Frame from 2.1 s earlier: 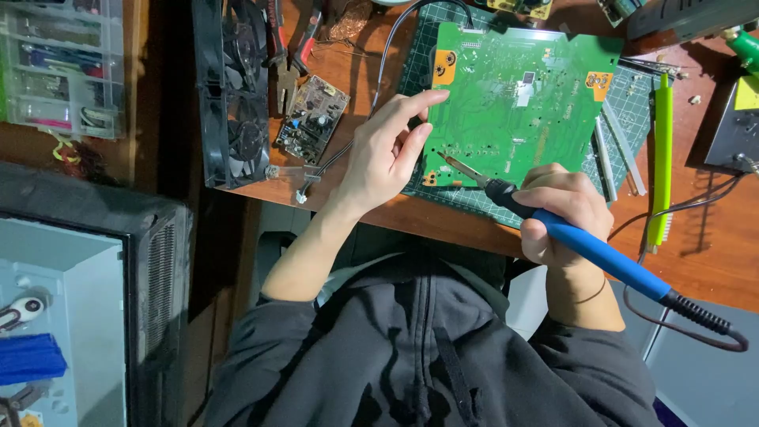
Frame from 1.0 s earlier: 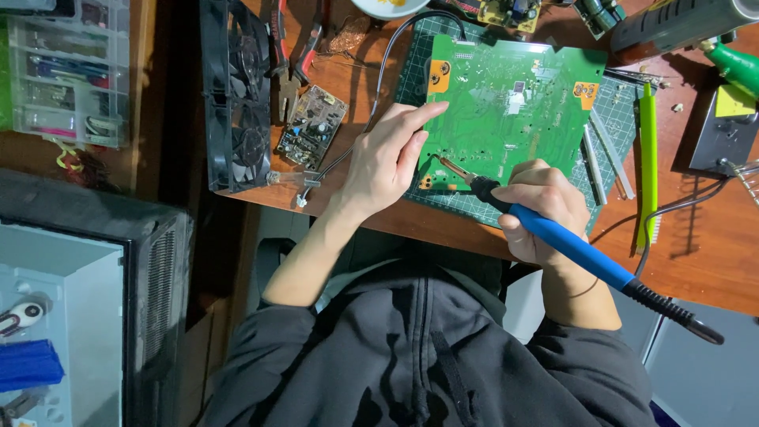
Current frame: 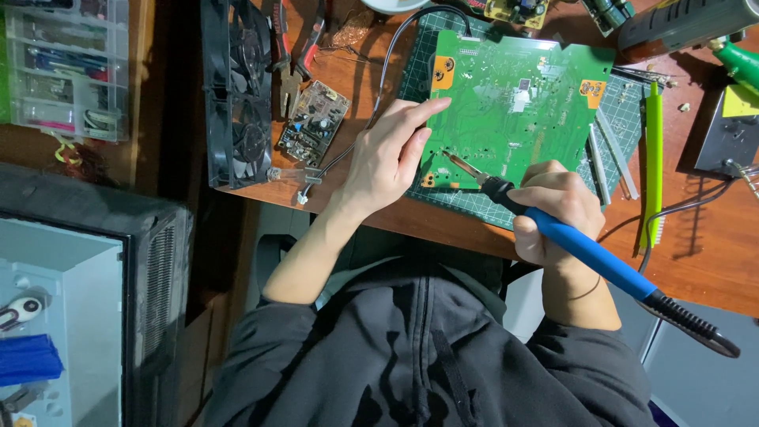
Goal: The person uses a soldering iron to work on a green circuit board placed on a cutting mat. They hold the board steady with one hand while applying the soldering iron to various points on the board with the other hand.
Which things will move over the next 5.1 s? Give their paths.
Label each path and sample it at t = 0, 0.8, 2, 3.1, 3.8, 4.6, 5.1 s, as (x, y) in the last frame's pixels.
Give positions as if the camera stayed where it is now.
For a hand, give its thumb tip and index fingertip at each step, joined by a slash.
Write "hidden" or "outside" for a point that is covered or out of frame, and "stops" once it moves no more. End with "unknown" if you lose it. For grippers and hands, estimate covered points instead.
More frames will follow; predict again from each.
blue-handled soldering iron: (563, 235) (603, 237) (580, 229) (596, 206) (595, 197) (595, 201) (606, 204)
right hand: (514, 223)/(507, 196) (572, 212)/(565, 197) (544, 203)/(554, 197) (570, 172)/(582, 192) (571, 165)/(579, 184) (570, 169)/(579, 188) (588, 173)/(595, 189)

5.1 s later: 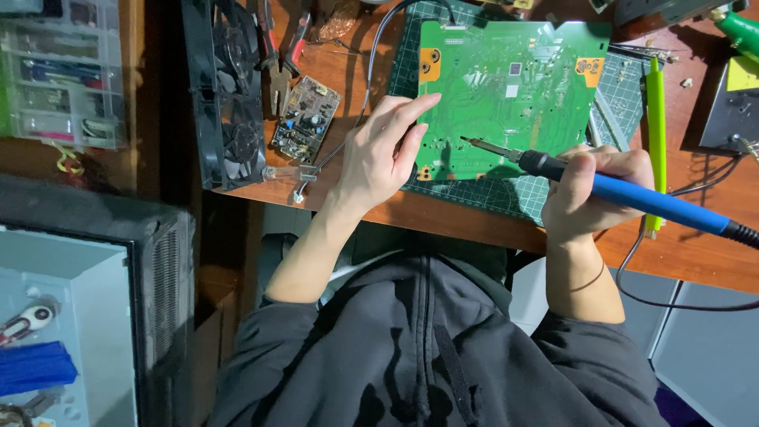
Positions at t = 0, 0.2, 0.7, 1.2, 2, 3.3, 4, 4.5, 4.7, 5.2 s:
blue-handled soldering iron: (605, 187) (607, 199) (597, 199) (577, 202) (584, 207) (559, 226) (542, 232) (546, 230) (550, 229) (580, 209)
large green circuit board: (509, 100) (509, 99) (509, 101) (510, 102) (526, 90) (531, 84) stops
left hand: (418, 123)/(433, 99) (408, 116)/(426, 95) (409, 115)/(423, 91) (425, 171)/(421, 118) (439, 164)/(436, 115) (450, 152)/(453, 103) (450, 152)/(454, 103) (452, 153)/(456, 103) stops
right hand: (584, 156)/(593, 172) (588, 165)/(595, 177) (577, 174)/(576, 169) (538, 184)/(542, 168) (561, 179)/(562, 183) (521, 196)/(523, 188) (510, 204)/(511, 197) (513, 201)/(514, 193) (516, 200)/(515, 193) (551, 179)/(559, 182)

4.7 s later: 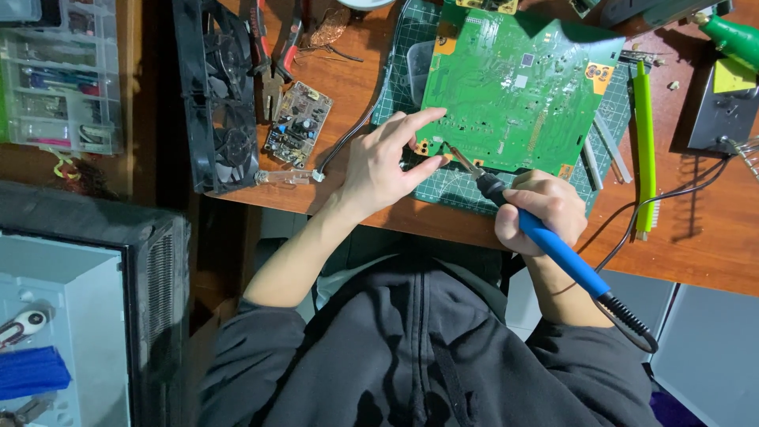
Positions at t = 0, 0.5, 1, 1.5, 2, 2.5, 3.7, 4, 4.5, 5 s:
blue-handled soldering iron: (538, 232) (569, 212) (566, 208) (548, 228) (536, 236) (541, 237) stops
right hand: (505, 203)/(504, 196) (539, 183)/(549, 186) (535, 177)/(545, 185) (511, 202)/(517, 198) (501, 205)/(504, 200) (505, 207)/(509, 203) (509, 201)/(512, 198) stops

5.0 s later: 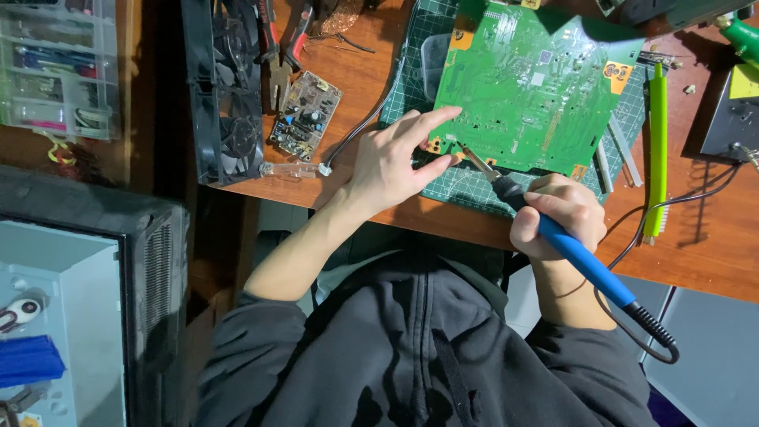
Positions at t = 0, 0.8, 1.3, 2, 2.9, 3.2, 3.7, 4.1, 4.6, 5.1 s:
blue-handled soldering iron: (557, 236) (554, 240) (556, 242) (554, 240) (597, 209) (604, 176) (620, 126) (643, 118) (625, 115) (601, 172)
left hand: (454, 159)/(460, 108) (454, 160)/(460, 108) (455, 160)/(459, 108) (453, 159)/(459, 108) (459, 156)/(455, 109) (457, 158)/(451, 104) (451, 156)/(440, 86) (444, 82)/(445, 33) (437, 91)/(451, 56) (440, 97)/(455, 63)
right hand: (523, 205)/(527, 201) (521, 207)/(521, 203) (524, 210)/(526, 205) (521, 208)/(522, 203) (553, 181)/(561, 182) (578, 158)/(559, 141) (577, 118)/(580, 113) (607, 105)/(596, 114) (585, 110)/(581, 119) (548, 159)/(553, 148)

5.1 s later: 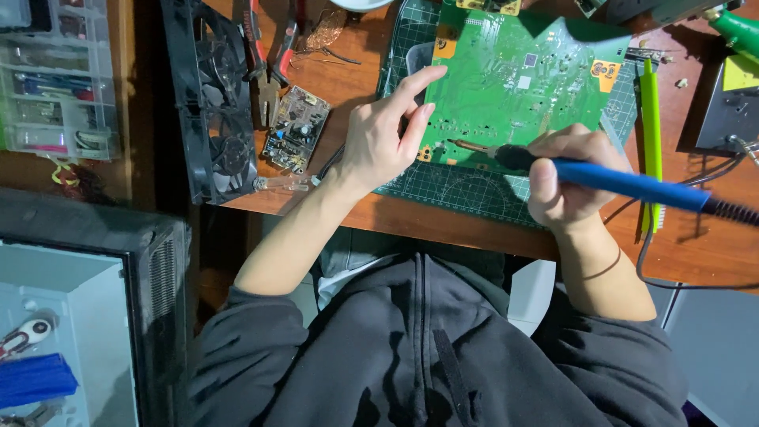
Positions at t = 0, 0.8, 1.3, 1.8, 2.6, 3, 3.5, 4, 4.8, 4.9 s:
blue-handled soldering iron: (591, 176) (566, 205) (562, 210) (558, 211) (556, 214) (565, 206) (565, 197) (563, 197) (562, 204) (558, 203)
right hand: (537, 165)/(542, 152) (514, 184)/(512, 174) (512, 184)/(512, 177) (508, 186)/(507, 180) (504, 186)/(502, 181) (515, 180)/(524, 170) (512, 170)/(517, 162) (510, 173)/(513, 167) (509, 180)/(515, 172) (506, 177)/(509, 173)

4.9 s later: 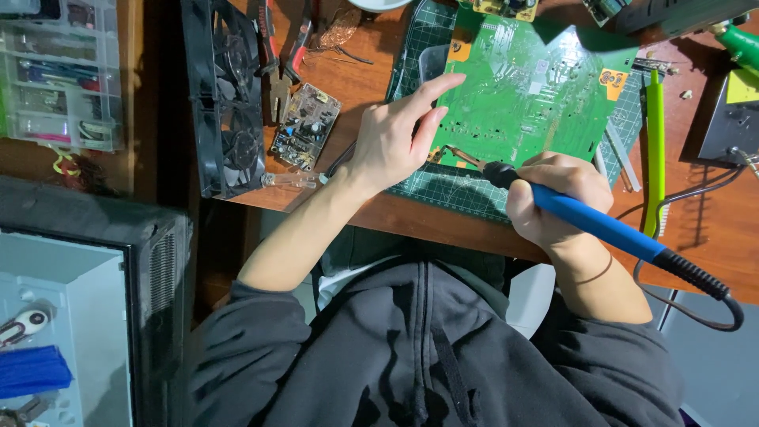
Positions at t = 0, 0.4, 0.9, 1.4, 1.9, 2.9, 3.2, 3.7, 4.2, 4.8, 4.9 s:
blue-handled soldering iron: (566, 208) (566, 211) (563, 214) (561, 221) (561, 224) (554, 223) stops
right hand: (516, 181)/(518, 177) (514, 182)/(512, 185) (512, 185)/(515, 185) (510, 187)/(507, 192) (511, 189)/(508, 195) (503, 190)/(502, 190) (508, 193)/(507, 190) (504, 190)/(503, 194) stops

